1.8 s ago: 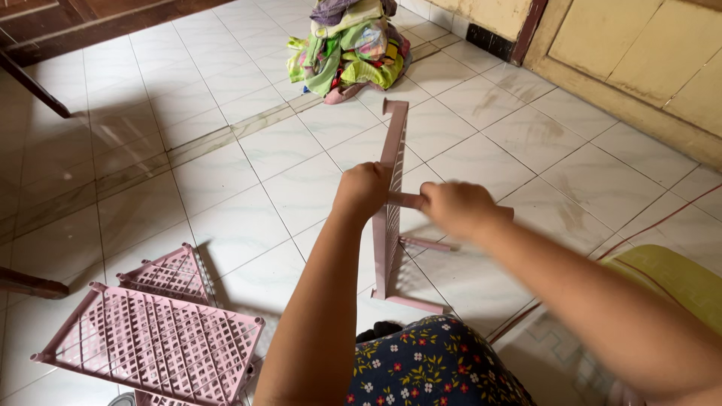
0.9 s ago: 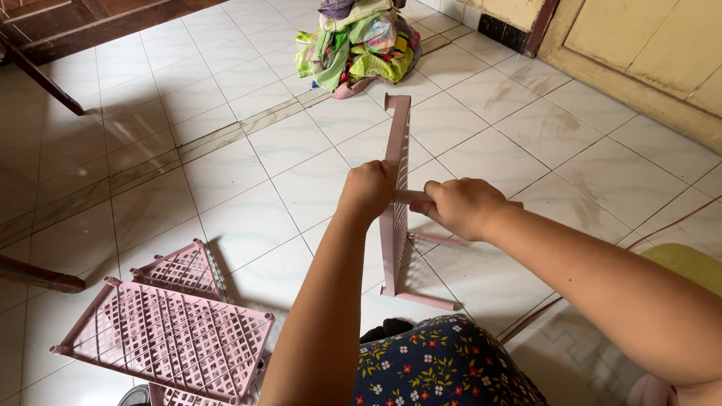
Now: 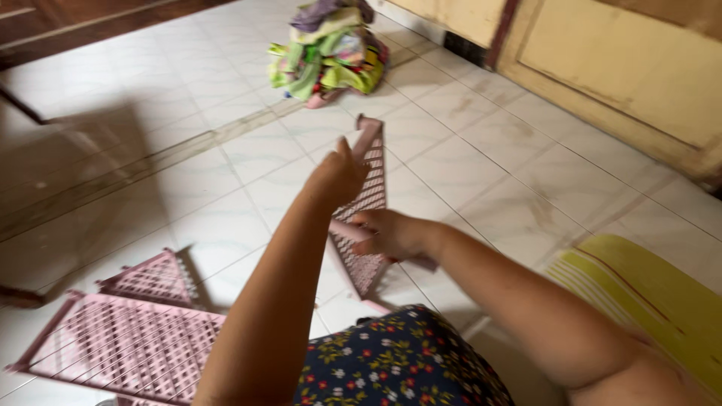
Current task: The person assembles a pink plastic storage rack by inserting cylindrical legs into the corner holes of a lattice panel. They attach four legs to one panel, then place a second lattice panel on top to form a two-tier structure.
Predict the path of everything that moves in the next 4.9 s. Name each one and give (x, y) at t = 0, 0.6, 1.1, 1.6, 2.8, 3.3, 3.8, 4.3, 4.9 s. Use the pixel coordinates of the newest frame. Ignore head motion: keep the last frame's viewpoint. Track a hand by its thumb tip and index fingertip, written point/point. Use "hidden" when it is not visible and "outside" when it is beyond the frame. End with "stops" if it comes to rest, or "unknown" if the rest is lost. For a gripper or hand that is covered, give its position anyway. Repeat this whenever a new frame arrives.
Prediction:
pink lattice panel with legs: (363, 209) (377, 214) (388, 220) (374, 219) (371, 215) (345, 207) (352, 223) stops
pink plastic tube leg: (381, 242) (355, 268) (365, 268) (377, 277) (347, 270) (320, 272) (324, 283) (334, 294) (345, 296)
pink plastic tube leg: hidden hidden (641, 397) (498, 244) (446, 169) (434, 184) (426, 175) (420, 178) (417, 174)
left hand: (365, 172)/(358, 163) (378, 160)/(372, 155) (396, 160)/(391, 152) (382, 158)/(371, 163) (381, 164)/(368, 152) (365, 158)/(356, 146) (364, 167)/(350, 157) (363, 174)/(351, 160) (367, 174)/(349, 168)
right hand: (355, 254)/(354, 237) (678, 349)/(695, 340) outside/(646, 391) (501, 235)/(497, 215) (448, 191)/(454, 188) (441, 205)/(445, 195) (433, 195)/(437, 174) (435, 196)/(431, 171) (416, 185)/(423, 165)

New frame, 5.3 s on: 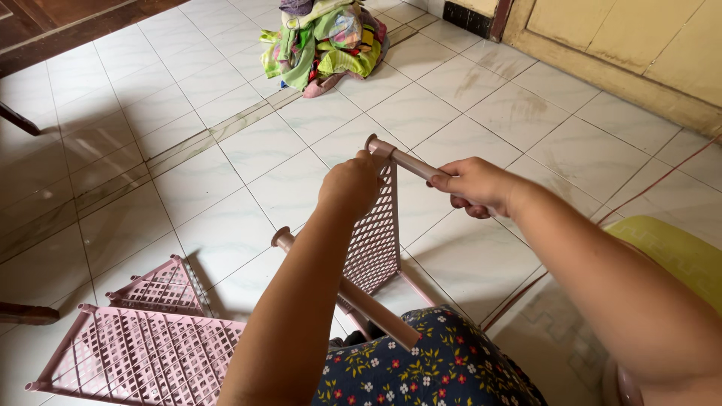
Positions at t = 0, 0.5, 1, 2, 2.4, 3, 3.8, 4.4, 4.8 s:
pink plastic tube leg: (442, 180) (440, 183) (443, 185) (446, 190) (450, 194) (447, 190) (444, 186) (445, 190) (445, 184)
left hand: (379, 180)/(361, 171) (386, 168)/(368, 175) (391, 172)/(370, 173) (393, 176)/(372, 175) stops
right hand: (432, 179)/(429, 191) (430, 187)/(453, 191) (426, 189)/(449, 190) (439, 205)/(458, 191) (435, 198)/(460, 210) (436, 198)/(459, 197) (429, 192)/(454, 190) (420, 186)/(445, 181) (414, 177)/(437, 186)

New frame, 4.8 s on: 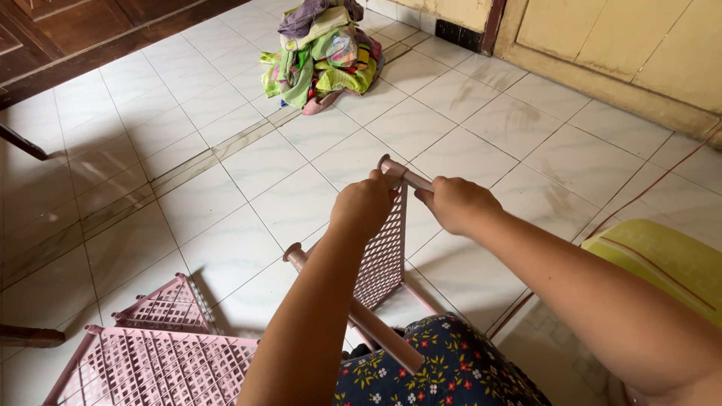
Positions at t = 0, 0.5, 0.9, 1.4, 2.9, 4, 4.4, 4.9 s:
pink lattice panel with legs: (379, 248) (378, 248) (378, 248) (380, 249) (381, 249) (382, 247) (378, 251) (306, 260)
pink plastic tube leg: (375, 327) (367, 322) (375, 324) (372, 321) (374, 312) (377, 321) (370, 316) (282, 398)
pink plastic tube leg: (446, 195) (443, 200) (444, 197) (453, 204) (454, 199) (456, 201) (452, 200) (323, 198)
left hand: (394, 191)/(373, 190) (394, 192)/(373, 187) (392, 190)/(371, 189) (394, 192)/(374, 188) (396, 192)/(375, 189) (395, 192)/(375, 187) (396, 202)/(382, 181) (278, 232)/(255, 235)
right hand: (415, 189)/(438, 198) (432, 202)/(447, 196) (431, 197)/(454, 200) (429, 191)/(448, 219) (439, 220)/(458, 212) (437, 206)/(456, 216) (431, 205)/(450, 215) (478, 216)/(477, 221)

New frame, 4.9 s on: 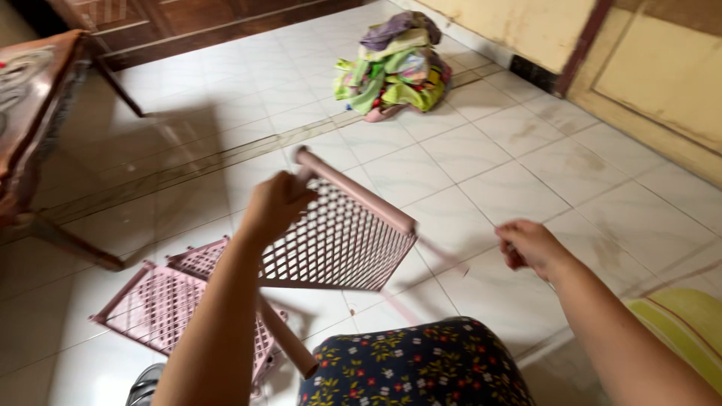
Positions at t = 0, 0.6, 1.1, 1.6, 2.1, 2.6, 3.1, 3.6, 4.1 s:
pink lattice panel with legs: (333, 239) (380, 218) (390, 233) (383, 252) (382, 252) (377, 260) (384, 260) stops
pink plastic tube leg: (284, 336) (197, 357) (215, 256) (258, 290) (288, 299) (286, 310) (310, 303) stops
pink plastic tube leg: (361, 194) (173, 192) (244, 175) (271, 219) (289, 234) (288, 237) (304, 233) stops
pink lattice panel: (169, 316) (169, 316) (169, 316) (169, 316) (169, 316) (169, 316) (181, 286) (177, 289) (138, 283)
left hand: (314, 196)/(295, 195) (206, 230)/(219, 238) (193, 237)/(228, 238) (247, 265)/(257, 268) (278, 278)/(284, 279) (271, 295)/(277, 292) (248, 382)/(237, 402) (260, 369)/(262, 381) (189, 369)/(190, 371)
right hand: (498, 229)/(497, 235) (540, 190)/(539, 179) (562, 195)/(562, 208) (499, 226)/(503, 226) (486, 239)/(488, 235) (478, 255)/(492, 244) (471, 275)/(494, 258) (457, 282)/(472, 269) (443, 273)/(444, 258)

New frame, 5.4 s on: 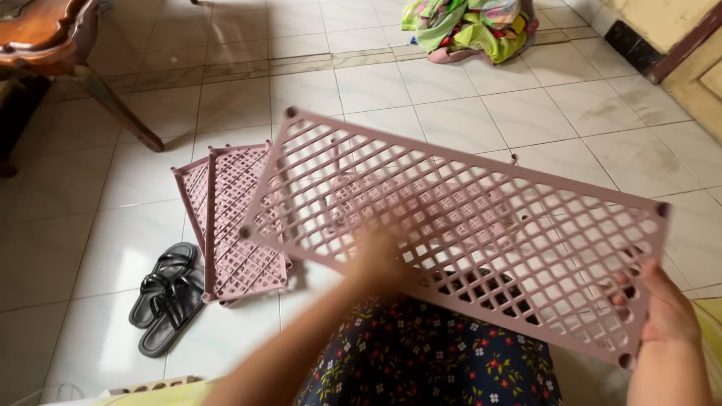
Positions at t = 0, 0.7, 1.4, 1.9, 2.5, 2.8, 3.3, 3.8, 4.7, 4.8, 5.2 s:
pink lattice panel: (451, 231) (422, 227) (437, 228) (444, 232) (465, 232) (454, 231) (445, 228) (441, 229) (470, 217) (470, 248) (444, 285)
left hand: (407, 271)/(400, 246) (263, 183)/(252, 204) (260, 187)/(253, 207) (462, 276)/(447, 241) (284, 163)/(271, 187) (281, 165)/(278, 194) (274, 165)/(277, 196) (354, 214)/(340, 184) (239, 173)/(258, 188) (217, 201)/(240, 204) (269, 271)/(279, 259)
right hand: (651, 262)/(631, 253) (532, 195)/(574, 178) (656, 197)/(669, 209) (643, 191)/(641, 207) (648, 204)/(647, 217) (513, 221)/(531, 201) (477, 207)/(493, 162) (633, 195)/(637, 221) outside/(721, 220) outside (628, 327)/(617, 304)

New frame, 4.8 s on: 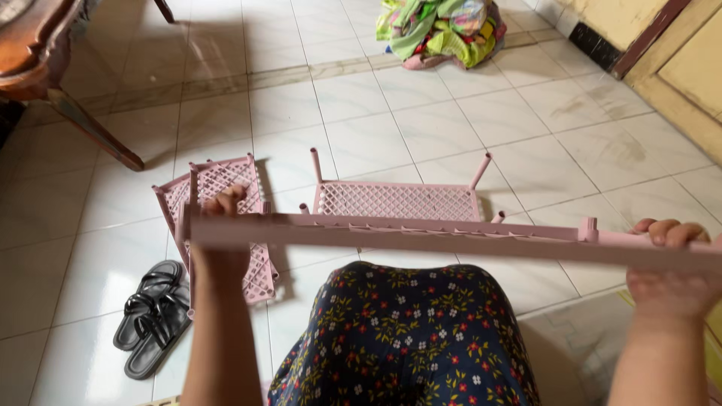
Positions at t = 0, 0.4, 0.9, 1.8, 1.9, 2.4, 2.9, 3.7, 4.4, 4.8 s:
pink lattice panel: (451, 239) (428, 278) (428, 249) (439, 228) (437, 228) (431, 225) (440, 226) (430, 232) (418, 233) (418, 230)
left hand: (200, 201)/(224, 204) (256, 270)/(265, 258) (258, 240)/(262, 245) (253, 223)/(253, 226) (251, 216)/(251, 219) (405, 263)/(402, 237) (306, 175)/(265, 148) (243, 194)/(244, 199) (243, 193)/(245, 196) (459, 280)/(447, 216)
right hand: outside/(685, 242) (603, 310)/(593, 289) (421, 241)/(437, 221) (662, 229)/outside (678, 217)/(711, 223) (636, 211)/(630, 222) (635, 214)/(628, 232) (363, 274)/(350, 231) (583, 196)/(614, 196) (616, 197)/(621, 194)

